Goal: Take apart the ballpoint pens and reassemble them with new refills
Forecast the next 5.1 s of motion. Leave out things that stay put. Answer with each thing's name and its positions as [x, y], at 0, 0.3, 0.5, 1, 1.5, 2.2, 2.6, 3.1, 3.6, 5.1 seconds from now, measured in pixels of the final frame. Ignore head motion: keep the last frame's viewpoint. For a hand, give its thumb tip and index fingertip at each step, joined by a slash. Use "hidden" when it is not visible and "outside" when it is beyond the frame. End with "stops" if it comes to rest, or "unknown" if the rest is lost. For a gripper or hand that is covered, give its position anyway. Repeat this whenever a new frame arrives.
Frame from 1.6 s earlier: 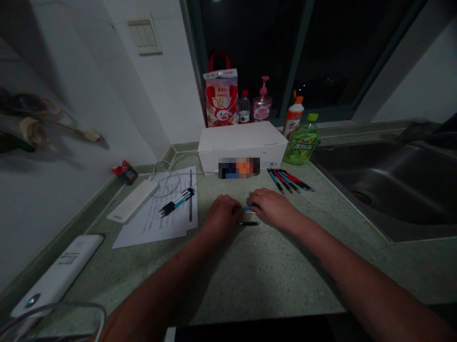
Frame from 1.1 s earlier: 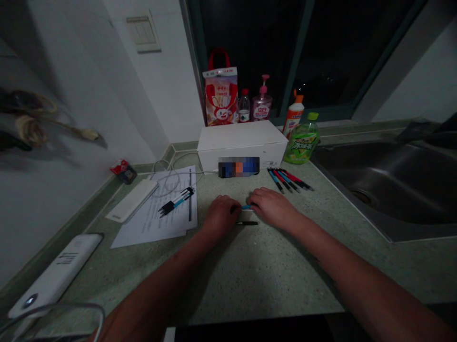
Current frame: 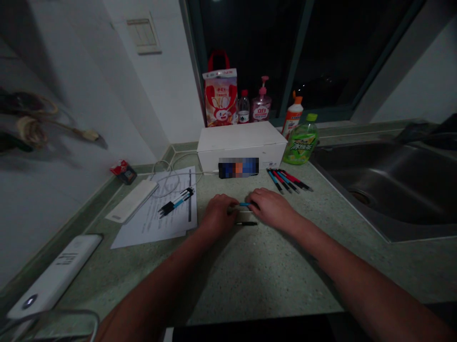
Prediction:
blue ballpoint pen (barrel): [245, 204] [248, 199] [250, 199] [253, 200] [247, 199] [250, 195] [248, 198] [245, 199] [242, 204] [243, 200]
black pen grip section: [247, 223] [247, 223] [247, 223] [247, 223] [247, 223] [222, 195] [224, 196] [229, 201] stops
thin white pen refill: [246, 212] [246, 214] [245, 213] [235, 201] [239, 195] [237, 194] [236, 196] hidden hidden hidden
left hand: [235, 211]/[238, 207] [232, 209]/[233, 212] [231, 210]/[232, 212] [219, 202]/[221, 205] [238, 208]/[237, 202] [221, 196]/[223, 196] [223, 198]/[225, 198] [227, 202]/[230, 201] [231, 206]/[235, 205] [232, 202]/[232, 200]
right hand: [250, 206]/[249, 205] [254, 202]/[253, 200] [255, 201]/[254, 200] [258, 201]/[257, 200] [253, 203]/[245, 197] [257, 197]/[246, 193] [256, 200]/[244, 196] [254, 202]/[242, 198] [247, 205]/[239, 204] [246, 203]/[244, 203]

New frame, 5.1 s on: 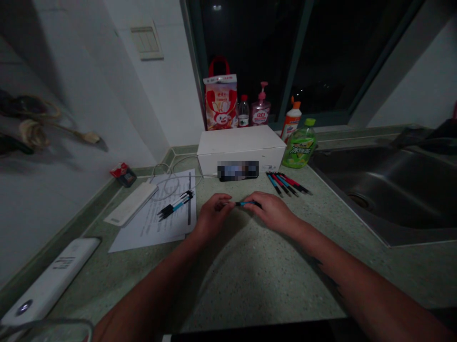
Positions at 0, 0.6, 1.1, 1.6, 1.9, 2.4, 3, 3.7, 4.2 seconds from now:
blue ballpoint pen (barrel): [243, 203] [244, 203] [251, 204] [250, 191] [272, 173] [286, 185] [292, 190] stops
black pen grip section: [231, 204] [230, 204] [246, 217] [244, 207] hidden hidden hidden hidden hidden
blue ballpoint pen (barrel): [178, 206] [178, 206] [178, 206] [178, 206] [178, 206] [200, 205] [229, 204] [246, 203] [246, 206]
left hand: [232, 205]/[232, 203] [230, 205]/[231, 204] [246, 224]/[244, 223] [243, 218]/[242, 217] [219, 203]/[218, 194] [183, 200]/[183, 200] [222, 206]/[225, 205] [230, 205]/[234, 212] [232, 210]/[237, 207]
right hand: [246, 206]/[244, 206] [247, 202]/[246, 202] [250, 188]/[246, 182] [243, 198]/[242, 182] [273, 181]/[270, 177] [287, 183]/[289, 186] [242, 206]/[238, 197] [248, 204]/[245, 204] [244, 208]/[243, 208]

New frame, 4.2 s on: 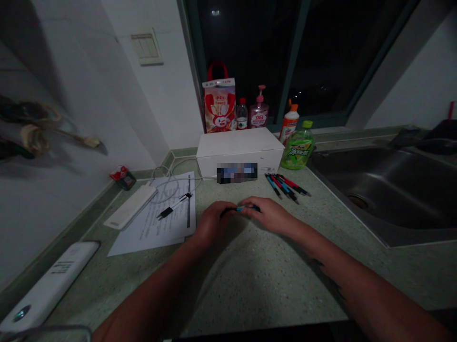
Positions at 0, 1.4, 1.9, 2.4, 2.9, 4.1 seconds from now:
blue ballpoint pen (barrel): [245, 208] [246, 206] [254, 200] [254, 202] [245, 202] [246, 203]
thin white pen refill: hidden hidden [232, 203] [232, 203] [237, 207] [248, 214]
left hand: [231, 211]/[236, 209] [231, 210]/[237, 208] [224, 207]/[228, 208] [224, 208]/[227, 208] [229, 211]/[232, 211] [231, 211]/[233, 211]
right hand: [243, 210]/[242, 210] [246, 209]/[244, 207] [255, 201]/[250, 201] [257, 203]/[250, 202] [244, 206]/[241, 203] [260, 210]/[258, 214]

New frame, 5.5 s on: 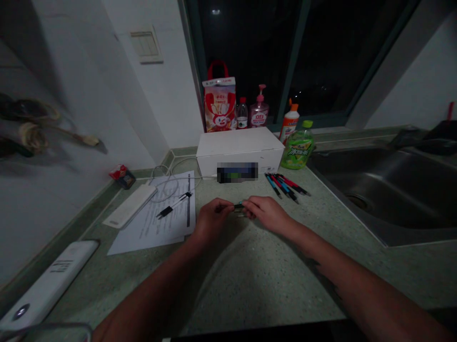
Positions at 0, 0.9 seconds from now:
black pen grip section: [236, 206] [246, 212]
right hand: [242, 206]/[243, 211] [245, 217]/[240, 212]

